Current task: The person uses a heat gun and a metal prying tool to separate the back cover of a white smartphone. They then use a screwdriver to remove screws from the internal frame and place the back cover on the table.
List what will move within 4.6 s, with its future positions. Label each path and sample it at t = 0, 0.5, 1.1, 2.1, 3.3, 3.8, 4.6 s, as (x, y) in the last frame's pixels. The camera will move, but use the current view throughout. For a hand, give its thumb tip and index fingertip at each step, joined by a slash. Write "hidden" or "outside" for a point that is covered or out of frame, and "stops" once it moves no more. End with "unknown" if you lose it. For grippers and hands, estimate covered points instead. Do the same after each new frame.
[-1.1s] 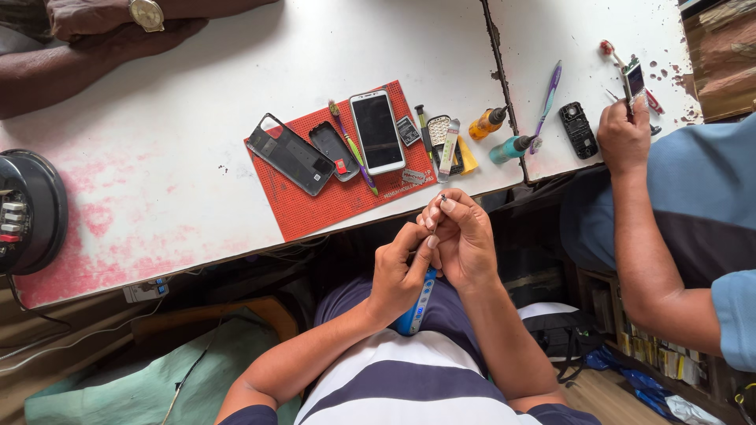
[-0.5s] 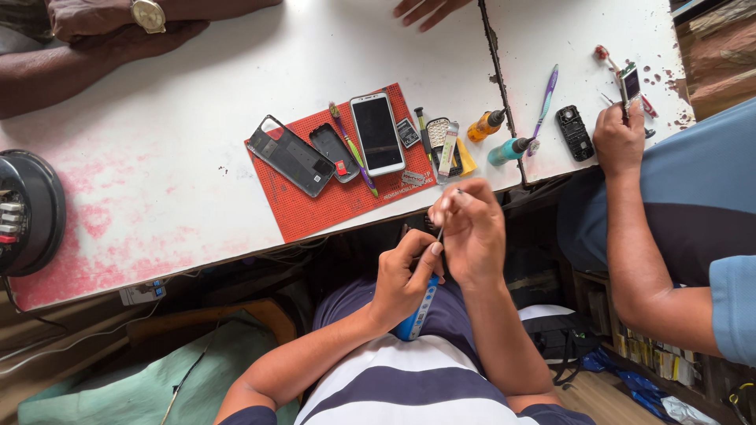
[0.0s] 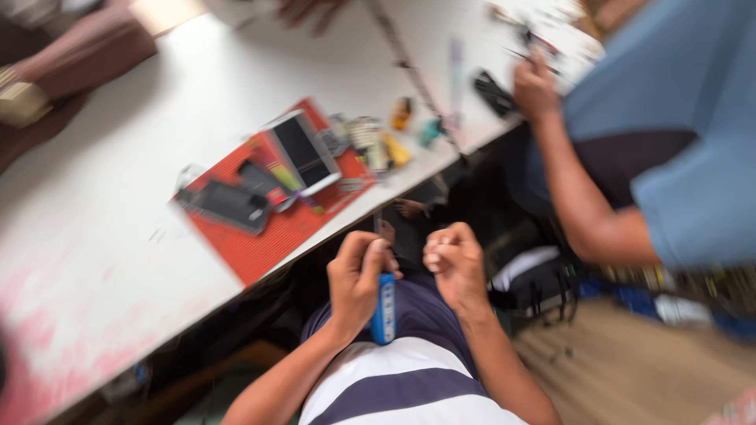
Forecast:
blue rotary tool with metal shaft: (384, 305) (374, 300) (387, 292) (419, 238) (417, 242) (417, 243) (419, 234)
black phone back cover: (224, 203) (224, 203) (224, 203) (224, 203) (204, 194) (216, 151) (300, 243)
left hand: (380, 242)/(386, 247) (373, 236)/(376, 243) (386, 227)/(391, 235) (299, 189)/(295, 185) (221, 180)/(160, 185) (229, 150)/(196, 143) (304, 235)/(305, 212)
right hand: (437, 242)/(446, 238) (479, 309)/(476, 308) (552, 249)/(537, 251) (430, 219)/(398, 218) (423, 229)/(403, 227) (421, 229)/(403, 226) (413, 244)/(409, 218)

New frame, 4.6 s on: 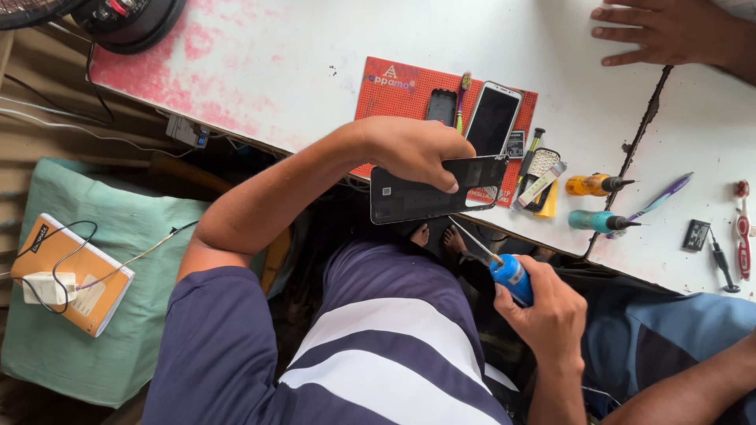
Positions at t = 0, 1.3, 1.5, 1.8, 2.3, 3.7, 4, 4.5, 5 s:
blue rotary tool with metal shaft: (512, 277) (467, 267) (472, 271) (473, 270) (457, 270) (447, 273) (448, 272) (445, 273) (442, 266)
black phone back cover: (435, 189) (461, 185) (467, 155) (467, 117) (464, 123) (448, 110) (427, 98) (434, 104) (442, 112)
left hand: (447, 188)/(457, 173) (469, 183)/(477, 174) (485, 146)/(494, 128) (468, 111)/(485, 82) (464, 111)/(479, 79) (438, 90)/(470, 65) (383, 82)/(443, 46) (387, 94)/(454, 58) (392, 106)/(463, 77)
right hand: (497, 279)/(518, 259) (452, 274)/(470, 247) (459, 274)/(473, 251) (463, 271)/(476, 252) (445, 271)/(460, 251) (436, 274)/(447, 256) (438, 275)/(446, 256) (436, 275)/(442, 256) (435, 269)/(437, 251)

